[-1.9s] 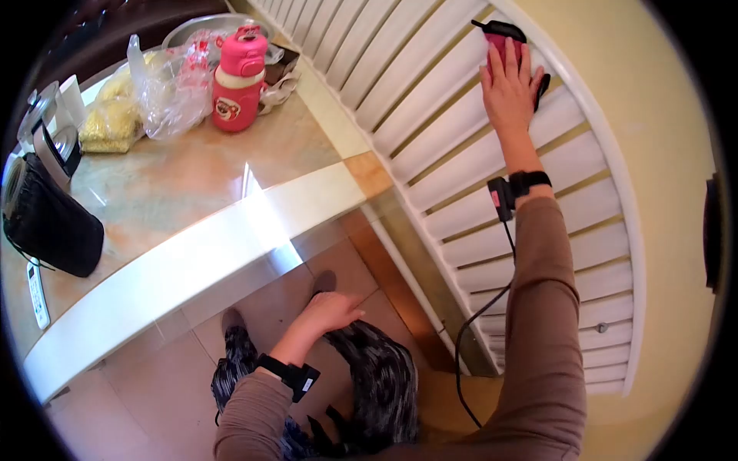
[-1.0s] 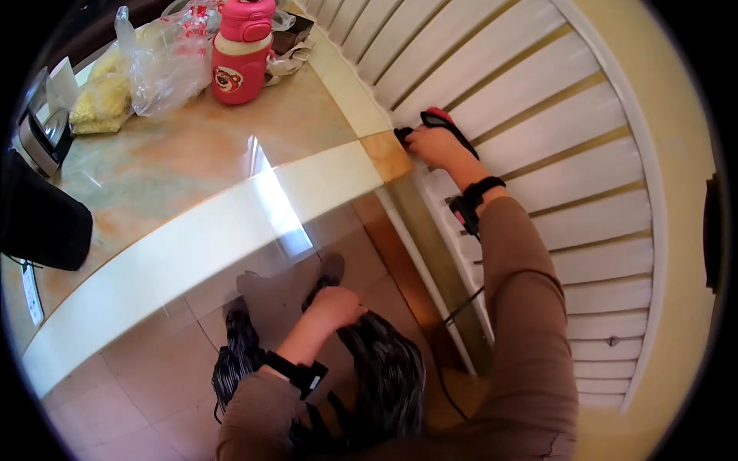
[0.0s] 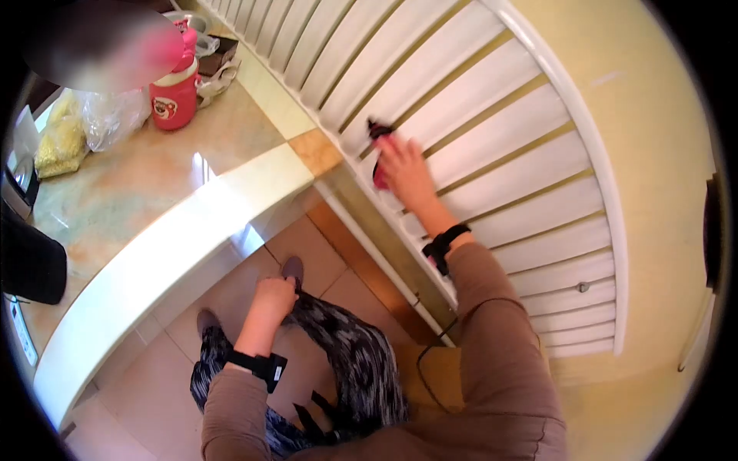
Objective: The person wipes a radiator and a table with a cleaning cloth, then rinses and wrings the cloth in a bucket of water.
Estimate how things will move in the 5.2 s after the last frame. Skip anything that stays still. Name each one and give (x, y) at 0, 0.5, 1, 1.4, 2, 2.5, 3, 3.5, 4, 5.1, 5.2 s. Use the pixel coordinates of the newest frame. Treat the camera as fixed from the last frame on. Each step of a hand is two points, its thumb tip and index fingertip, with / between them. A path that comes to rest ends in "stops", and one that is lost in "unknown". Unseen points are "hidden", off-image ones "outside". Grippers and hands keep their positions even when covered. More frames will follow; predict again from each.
pink and grey cleaning cloth: (383, 153) (544, 80) outside (526, 45) (621, 308) (621, 319) (221, 233) (196, 239) (164, 349) (178, 189) (219, 200)
left hand: (296, 297)/(288, 285) (292, 298)/(285, 286) (294, 299)/(286, 287) (287, 297)/(279, 287) (271, 347)/(260, 326) (388, 421)/(385, 393) (267, 359)/(266, 340) (216, 353)/(214, 345) (199, 403)/(223, 354) (229, 369)/(222, 354) (232, 372)/(224, 353)
right hand: (387, 176)/(383, 157) (552, 99)/(543, 79) outside (520, 39)/(535, 23) (619, 311)/(632, 290) (631, 316)/(625, 298) (252, 210)/(263, 155) (187, 223)/(199, 184) outside/(251, 402) (170, 199)/(164, 174) (213, 210)/(203, 182)

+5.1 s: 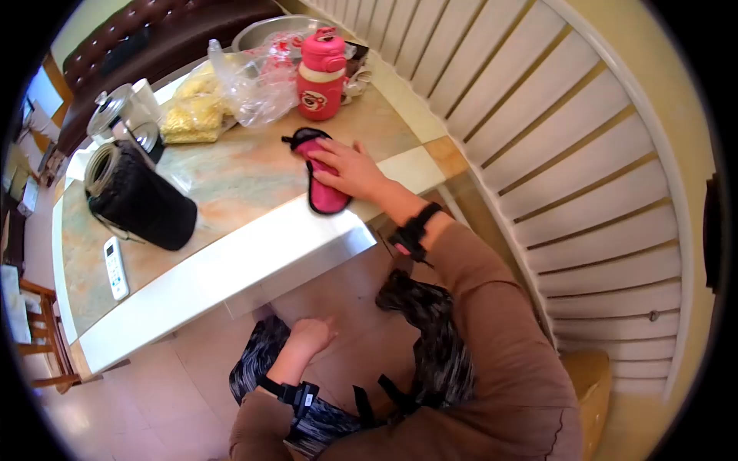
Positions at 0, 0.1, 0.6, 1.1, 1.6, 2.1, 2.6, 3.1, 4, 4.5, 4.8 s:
pink and grey cleaning cloth: (323, 171) (362, 184) (441, 162) (227, 333) (293, 345) (319, 340) (396, 317) (256, 348) (154, 263) (218, 293) (304, 211)
left hand: (336, 333)/(332, 320) (337, 336)/(333, 319) (339, 333)/(342, 321) (346, 334)/(341, 320) (252, 415)/(253, 402) (292, 337)/(286, 329) (359, 317)/(341, 297) (200, 369)/(216, 334) (157, 243)/(141, 232) (250, 289)/(226, 267) (340, 203)/(323, 177)
right hand: (319, 177)/(314, 155) (359, 191)/(350, 167) (438, 157)/(441, 140) (235, 338)/(224, 328) (302, 332)/(270, 333) (344, 302)/(330, 302) (417, 278)/(376, 281) (365, 314)/(344, 315) (368, 276)/(357, 276) (358, 289)/(347, 288) (384, 260)/(365, 261)

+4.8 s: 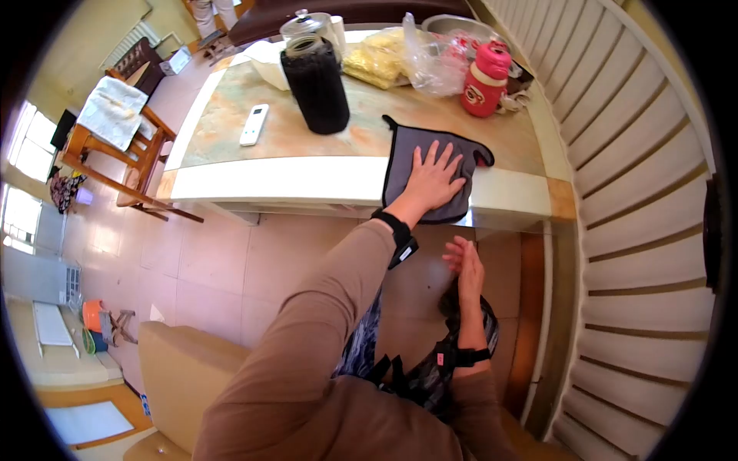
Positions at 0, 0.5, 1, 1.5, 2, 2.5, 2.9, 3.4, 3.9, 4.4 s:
pink and grey cleaning cloth: (431, 171) (327, 190) (211, 178) (265, 193) (225, 186) (195, 177) (261, 194) (460, 185) (454, 199) (401, 118)
left hand: (461, 182)/(458, 155) (361, 195)/(355, 168) (227, 164)/(214, 156) (296, 217)/(290, 187) (235, 190)/(226, 171) (205, 170)/(194, 162) (283, 224)/(273, 192) (493, 185)/(483, 166) (405, 356)/(416, 342) (415, 333)/(414, 331)
right hand: (471, 243)/(456, 239) (471, 244)/(458, 243) (512, 308)/(515, 301) (496, 320)/(503, 314) (491, 315)/(498, 308) (492, 316)/(499, 309) (486, 319)/(496, 311) (487, 322)/(497, 315) (445, 255)/(470, 225) (384, 145)/(378, 116)

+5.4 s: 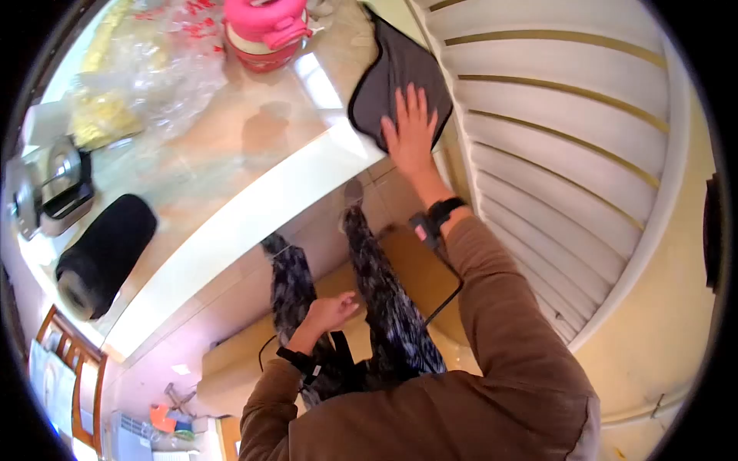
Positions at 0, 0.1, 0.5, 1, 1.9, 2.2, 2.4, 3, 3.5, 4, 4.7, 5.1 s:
pink and grey cleaning cloth: (399, 90) (386, 130) (353, 162) (388, 11) (387, 10) (406, 83) (407, 98) outside hidden hidden hidden outside
left hand: (356, 307)/(352, 297) (349, 303)/(346, 293) (242, 220)/(224, 214) (264, 219)/(226, 204) (269, 222)/(228, 204) (268, 222)/(226, 204) (269, 222)/(229, 208) stops
right hand: (385, 119)/(400, 93) (360, 164)/(376, 136) (349, 192)/(353, 159) (371, 28)/(387, 5) (370, 23)/(387, 2) (387, 123)/(407, 92) (383, 140)/(403, 112) outside unknown

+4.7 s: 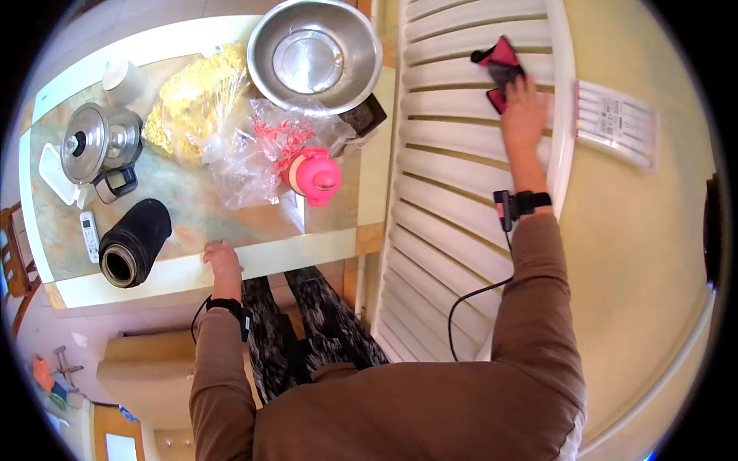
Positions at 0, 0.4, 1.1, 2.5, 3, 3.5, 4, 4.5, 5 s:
pink and grey cleaning cloth: (502, 71) (401, 129) (448, 180) (438, 148) (482, 210) (437, 328) outside outside hidden
left hand: (236, 269)/(218, 249) (237, 270)/(219, 251) (230, 280)/(222, 275) (224, 346)/(218, 346) (207, 343)/(199, 337) (251, 420)/(233, 397) outside outside unknown
right hand: (510, 100)/(511, 83) (414, 153)/(413, 142) (478, 209)/(475, 194) (460, 166)/(461, 159) (509, 218)/(508, 213) (455, 321)/(435, 314) outside outside unknown

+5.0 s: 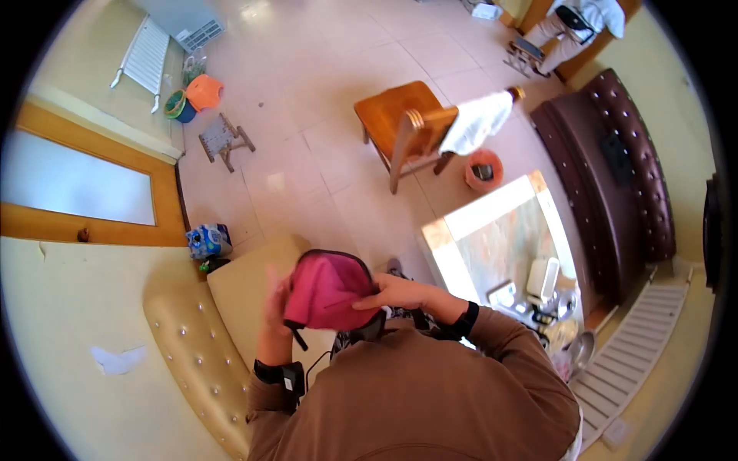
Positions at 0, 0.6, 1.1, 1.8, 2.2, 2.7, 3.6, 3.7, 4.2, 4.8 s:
pink and grey cleaning cloth: (331, 292) (255, 123) (243, 38) outside outside outside outside outside outside outside
left hand: (278, 267)/(308, 257) (226, 129)/(237, 131) (224, 32)/(227, 34) outside outside outside outside outside outside outside
right hand: (354, 305)/(344, 294) (278, 95)/(281, 107) (265, 35)/(270, 43) outside outside outside outside outside outside outside

